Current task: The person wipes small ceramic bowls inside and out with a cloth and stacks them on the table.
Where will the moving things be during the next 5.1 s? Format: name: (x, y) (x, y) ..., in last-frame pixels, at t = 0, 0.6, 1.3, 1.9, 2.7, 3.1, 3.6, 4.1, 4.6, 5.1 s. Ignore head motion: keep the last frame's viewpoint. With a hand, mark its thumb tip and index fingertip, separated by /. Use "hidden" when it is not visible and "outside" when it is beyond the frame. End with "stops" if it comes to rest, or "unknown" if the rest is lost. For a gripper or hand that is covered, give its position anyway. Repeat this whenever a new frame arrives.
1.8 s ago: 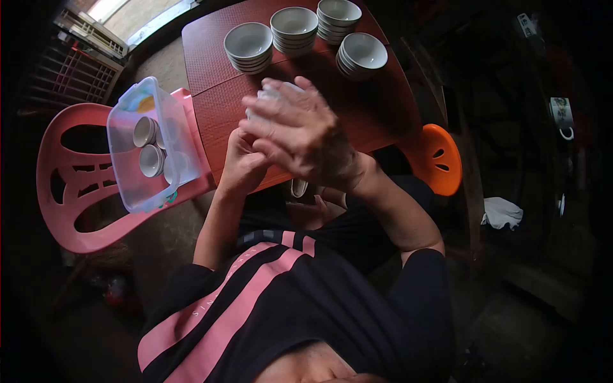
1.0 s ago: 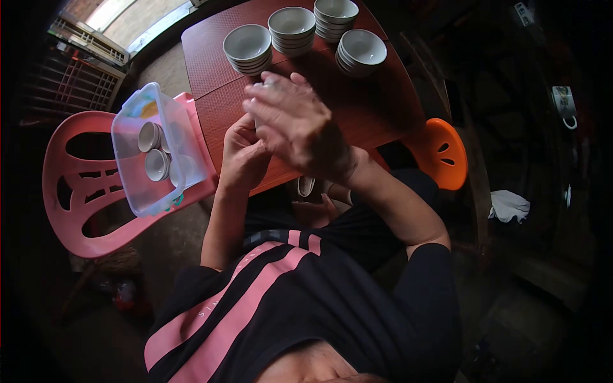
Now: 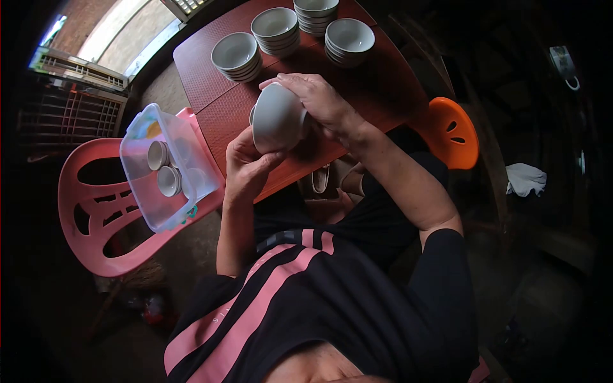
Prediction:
white ceramic bowl: (279, 119) (268, 117) (285, 120) (263, 120) (276, 120) (271, 121) (276, 123) (273, 125) (266, 127) (265, 126)
white wiping cloth: (304, 113) (268, 88) (312, 109) (253, 103) (303, 106) (268, 92) (289, 113) (297, 111) (276, 116) (276, 115)
left hand: (283, 155)/(278, 124) (262, 140)/(264, 111) (280, 155)/(280, 127) (251, 147)/(256, 118) (270, 159)/(269, 127) (275, 147)/(272, 121) (280, 147)/(278, 125) (275, 160)/(272, 136) (273, 148)/(269, 122) (274, 152)/(269, 131)
right hand: (280, 78)/(263, 90) (269, 103)/(259, 80) (280, 82)/(265, 95) (250, 142)/(238, 124) (283, 83)/(272, 96) (269, 93)/(258, 91) (265, 89)/(259, 87) (271, 84)/(257, 99) (261, 95)/(251, 96) (254, 118)/(244, 99)

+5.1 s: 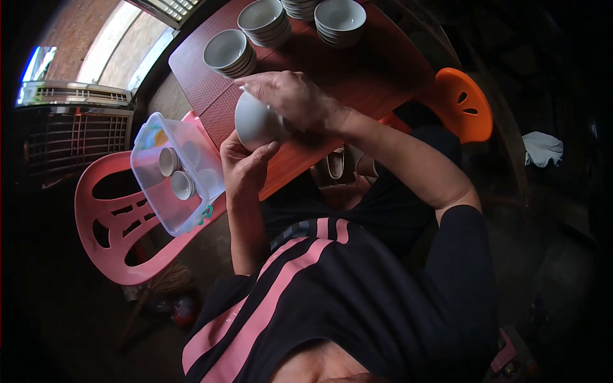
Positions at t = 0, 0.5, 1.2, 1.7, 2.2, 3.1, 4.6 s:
white wiping cloth: (271, 106) (291, 97) (258, 106) (278, 111) (255, 99) (294, 101) (284, 110)
left hand: (273, 145)/(266, 124) (270, 147)/(265, 128) (277, 149)/(272, 129) (269, 148)/(264, 124) (265, 137)/(263, 118) (273, 141)/(269, 122) (215, 138)/(232, 110)
right hand: (249, 113)/(237, 95) (267, 75)/(255, 90) (251, 107)/(241, 98) (254, 99)/(245, 96) (250, 112)/(241, 100) (264, 83)/(255, 92) (262, 75)/(256, 98)

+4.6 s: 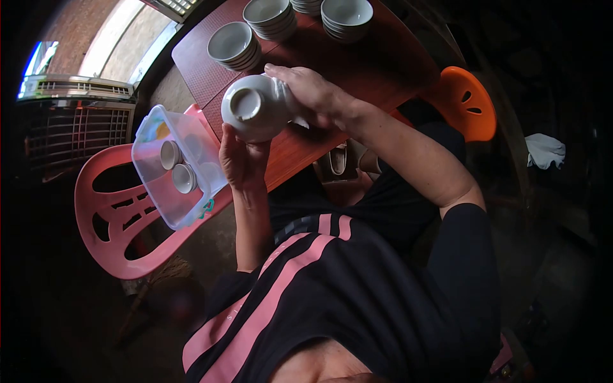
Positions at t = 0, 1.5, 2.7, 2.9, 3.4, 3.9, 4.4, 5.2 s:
white ceramic bowl: (255, 108) (236, 114) (261, 109) (243, 107) (271, 97) (275, 98) (271, 102) (263, 103)
white wiping cloth: (289, 102) (244, 96) (299, 103) (294, 83) (323, 50) (327, 42) (325, 46) (318, 43)
left hand: (218, 130)/(236, 102) (221, 123)/(231, 102) (275, 140)/(270, 119) (260, 134)/(251, 114) (281, 120)/(286, 105) (284, 123)/(291, 107) (285, 124)/(288, 103) (167, 138)/(168, 138)
right hand: (267, 67)/(261, 90) (252, 112)/(237, 101) (273, 71)/(262, 85) (289, 53)/(269, 65) (319, 19)/(294, 22) (323, 14)/(294, 21) (314, 16)/(289, 20) (323, 18)/(300, 29)

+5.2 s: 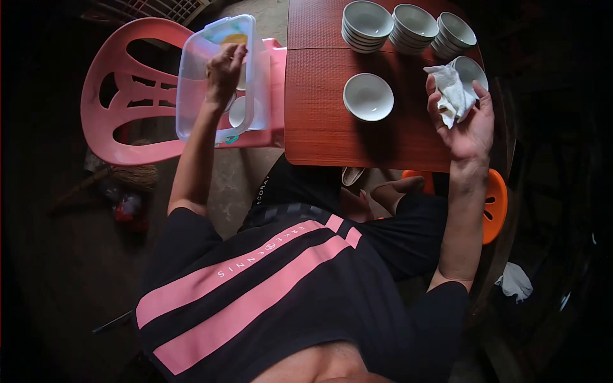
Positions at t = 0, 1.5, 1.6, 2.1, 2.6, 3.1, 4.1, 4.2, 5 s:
white ceramic bowl: hidden (411, 123) (410, 123) (399, 119) (388, 109) (394, 124) (389, 118) (384, 114) (384, 116)
white wiping cloth: (452, 93) (420, 140) (423, 138) (417, 125) (406, 110) (414, 127) (408, 108) stops
left hand: (246, 50)/(245, 51) (397, 144)/(406, 126) (396, 145)/(405, 125) (379, 146)/(391, 123) (364, 124)/(378, 100) (374, 150)/(385, 130) (376, 145)/(387, 118) (373, 144)/(383, 117) (379, 140)/(386, 117)
right hand: (473, 83)/(448, 70) (413, 92)/(401, 81) (417, 89)/(402, 83) (411, 82)/(392, 75) (401, 93)/(395, 75) (397, 85)/(386, 93) (410, 81)/(384, 89) (406, 88)/(386, 83) (404, 84)/(385, 86)

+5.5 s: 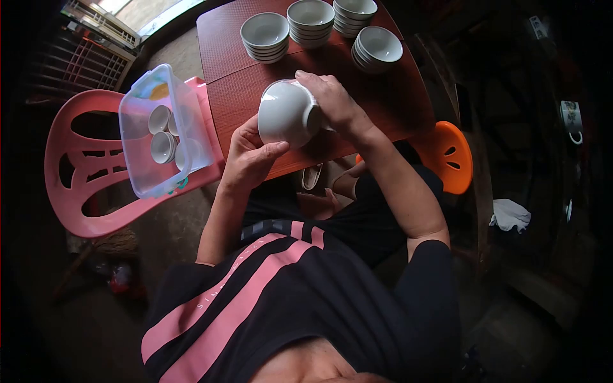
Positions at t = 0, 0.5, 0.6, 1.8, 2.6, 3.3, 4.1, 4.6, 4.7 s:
white ceramic bowl: (288, 114) (294, 117) (297, 115) (279, 116) (288, 117) (276, 111) (293, 120) (281, 113) (284, 112)
white wiping cloth: (308, 94) (296, 104) (314, 99) (290, 100) (304, 102) (286, 72) (308, 99) (298, 110) (308, 94)
left hand: (284, 145)/(286, 112) (294, 147)/(297, 122) (296, 149)/(298, 125) (276, 141)/(283, 118) (285, 141)/(290, 116) (274, 139)/(275, 104) (289, 148)/(293, 121) (274, 135)/(279, 110) (275, 139)/(280, 111)
right hand: (295, 84)/(284, 82) (282, 98)/(279, 85) (293, 81)/(285, 85) (272, 116)/(266, 93) (293, 85)/(282, 88) (289, 94)/(281, 78) (302, 75)/(285, 90) (288, 93)/(277, 81) (303, 77)/(283, 88)

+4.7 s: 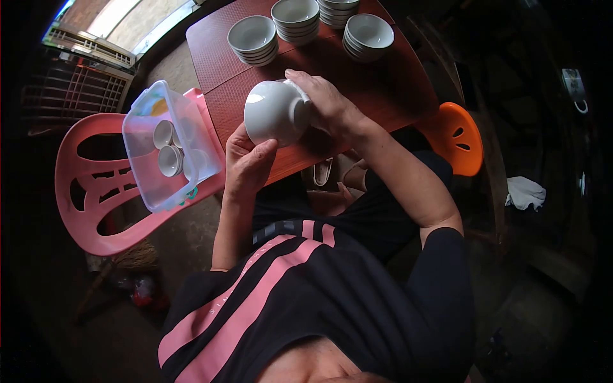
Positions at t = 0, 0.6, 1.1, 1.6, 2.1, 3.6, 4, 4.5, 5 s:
white ceramic bowl: (275, 114) (289, 121) (275, 117) (276, 119) (283, 127) (281, 124) (284, 115) (265, 121) (256, 115)
white wiping cloth: (299, 92) (302, 105) (285, 102) (300, 98) (287, 117) (285, 111) (305, 99) (255, 104) (255, 108)
left hand: (269, 142)/(271, 113) (291, 149)/(293, 132) (277, 139)/(277, 111) (277, 150)/(274, 118) (288, 155)/(289, 138) (284, 147)/(284, 122) (283, 148)/(284, 123) (259, 144)/(267, 117) (264, 150)/(263, 116)
right hand: (290, 76)/(273, 90) (279, 84)/(276, 100) (278, 88)/(266, 84) (283, 93)/(275, 93) (269, 107)/(264, 103) (269, 106)/(266, 100) (292, 78)/(276, 92) (259, 134)/(245, 111) (253, 138)/(241, 114)

